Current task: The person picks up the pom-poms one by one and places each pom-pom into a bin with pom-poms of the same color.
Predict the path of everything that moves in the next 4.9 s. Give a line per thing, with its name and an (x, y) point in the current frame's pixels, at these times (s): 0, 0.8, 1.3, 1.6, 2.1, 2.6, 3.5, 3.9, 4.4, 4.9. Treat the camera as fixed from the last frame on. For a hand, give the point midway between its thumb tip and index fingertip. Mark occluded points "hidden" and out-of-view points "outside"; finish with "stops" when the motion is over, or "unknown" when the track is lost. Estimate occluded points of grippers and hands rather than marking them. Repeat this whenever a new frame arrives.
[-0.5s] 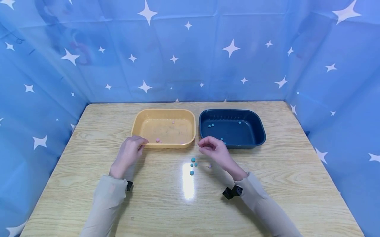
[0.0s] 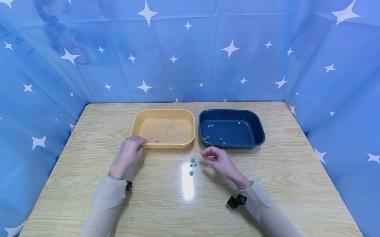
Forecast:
small pink pom-pom: (209, 167) (209, 166) (209, 166) (209, 165) (207, 164) (202, 159) (187, 139) (178, 132) (171, 127) (166, 124)
right hand: (208, 158) (211, 165) (211, 165) (212, 165) (210, 163) (204, 158) (190, 137) (182, 130) (175, 125) (171, 122)

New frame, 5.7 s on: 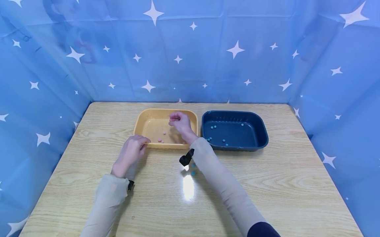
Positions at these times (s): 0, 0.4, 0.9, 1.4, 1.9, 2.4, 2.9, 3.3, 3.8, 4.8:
left hand: (153, 144) (154, 144) (161, 143) (179, 154) (195, 164) (204, 172) (206, 176) (205, 175) (204, 175) (207, 173)
right hand: (174, 119) (177, 119) (184, 122) (200, 129) (217, 137) (235, 138) (250, 141) (255, 144) (252, 148) (252, 148)

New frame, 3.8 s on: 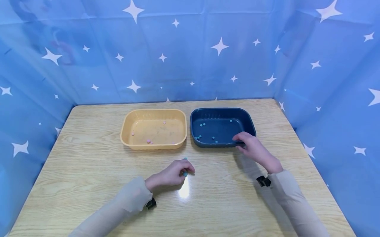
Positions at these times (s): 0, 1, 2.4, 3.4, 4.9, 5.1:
large teal pom-pom: (185, 174) (188, 171) (210, 129) (216, 110) (221, 132) (221, 132)
left hand: (194, 174) (197, 171) (217, 127) (222, 108) (218, 114) (214, 120)

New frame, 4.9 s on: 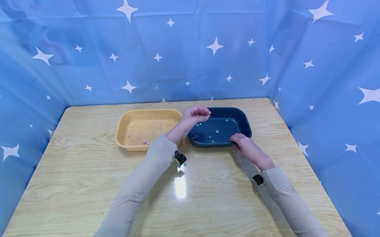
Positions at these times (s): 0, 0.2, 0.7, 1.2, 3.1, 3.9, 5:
large teal pom-pom: (181, 160) (181, 160) (181, 160) (181, 160) (183, 161) (191, 154) (205, 124)
left hand: (213, 114) (210, 120) (201, 137) (193, 152) (190, 160) (198, 153) (213, 122)

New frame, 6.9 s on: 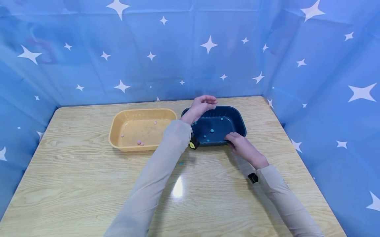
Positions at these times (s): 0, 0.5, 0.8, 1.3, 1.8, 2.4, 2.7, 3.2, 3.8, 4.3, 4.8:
left hand: (221, 102) (219, 103) (216, 104) (214, 108) (209, 119) (201, 131) (194, 139) (183, 153) (182, 161) stops

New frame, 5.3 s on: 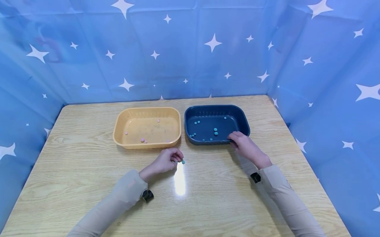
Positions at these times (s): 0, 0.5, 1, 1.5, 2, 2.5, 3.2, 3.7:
small teal pom-pom: (178, 163) (182, 161) (191, 150) (203, 135) (211, 124) (215, 119) (212, 136) (212, 136)
left hand: (182, 162) (188, 159) (198, 148) (210, 132) (217, 122) (222, 117) stops

